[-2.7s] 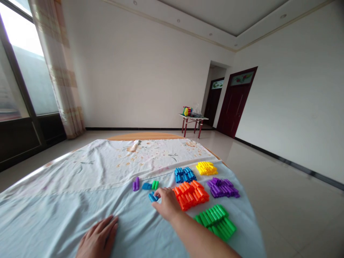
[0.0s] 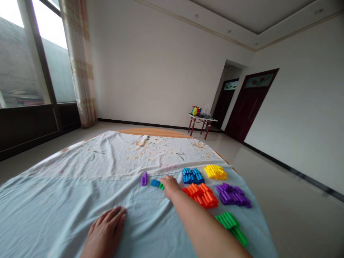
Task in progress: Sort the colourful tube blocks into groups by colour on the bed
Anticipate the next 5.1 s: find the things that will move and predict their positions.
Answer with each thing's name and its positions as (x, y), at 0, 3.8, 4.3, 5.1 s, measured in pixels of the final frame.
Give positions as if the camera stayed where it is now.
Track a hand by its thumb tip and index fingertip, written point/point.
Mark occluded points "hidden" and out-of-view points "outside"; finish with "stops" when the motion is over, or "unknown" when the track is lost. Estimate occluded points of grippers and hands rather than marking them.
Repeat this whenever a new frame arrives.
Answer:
pair of blue tube blocks: (155, 183) (166, 201) (173, 217) (174, 226)
left hand: (123, 218)/(126, 210) (166, 206)/(165, 205) (171, 218)/(172, 210) (162, 220)/(160, 209)

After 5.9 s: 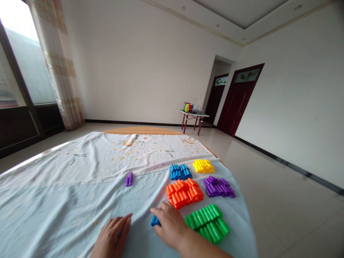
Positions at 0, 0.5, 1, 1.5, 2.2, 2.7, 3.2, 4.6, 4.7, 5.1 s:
pair of blue tube blocks: (155, 220) (181, 167) (179, 171) hidden hidden hidden hidden hidden hidden hidden
purple tube block: (127, 181) (127, 181) (127, 181) (127, 181) (127, 181) (126, 181) (129, 186) (154, 237) (155, 237) (149, 245)
purple tube block: (131, 178) (131, 178) (131, 178) (131, 178) (131, 178) (130, 178) (134, 184) (158, 233) (158, 233) (152, 238)
left hand: (131, 225)/(134, 216) (133, 224)/(135, 218) (132, 225)/(135, 218) (132, 224)/(135, 218) (130, 223)/(133, 216) (132, 180)/(127, 179) (131, 188)/(131, 181) (120, 246)/(124, 233) (120, 246)/(124, 232) (129, 253)/(136, 233)
right hand: (156, 228)/(149, 211) (186, 172)/(174, 163) (185, 175)/(175, 169) (185, 166)/(174, 160) (147, 238)/(134, 234) (140, 240)/(136, 236) unknown

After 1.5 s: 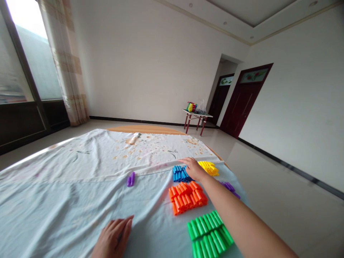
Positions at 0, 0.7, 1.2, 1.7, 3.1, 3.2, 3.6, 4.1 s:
purple tube block: (129, 181) (129, 181) (128, 182) (131, 186) (155, 243) (156, 243) (150, 251) (142, 256)
purple tube block: (133, 178) (133, 178) (132, 178) (136, 184) (159, 238) (159, 238) (153, 243) outside
left hand: (133, 228)/(136, 221) (130, 227)/(134, 219) (134, 181)/(129, 179) (132, 188)/(132, 181) (120, 251)/(124, 236) (120, 251)/(125, 236) outside/(136, 238) outside/(151, 249)
right hand: (188, 169)/(177, 162) (148, 243)/(135, 239) (140, 244)/(136, 240) unknown

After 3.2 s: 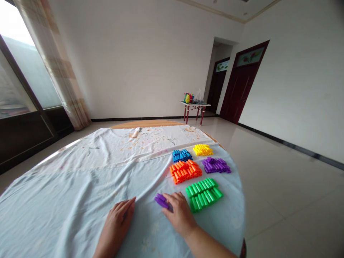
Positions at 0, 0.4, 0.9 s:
purple tube block: (161, 202) (157, 207) (151, 209)
purple tube block: (163, 199) (159, 202) (164, 211)
left hand: (135, 206)/(137, 199) (142, 211)/(146, 199) (153, 211)/(157, 204)
right hand: (164, 210)/(162, 196) (165, 210)/(159, 202) (166, 214)/(159, 207)

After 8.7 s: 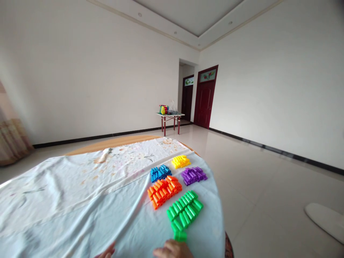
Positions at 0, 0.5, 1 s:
pair of green tube blocks: (181, 236) (180, 238) (180, 224)
right hand: (160, 253)/(158, 255) (180, 245)/(175, 234) (178, 219)/(177, 221)

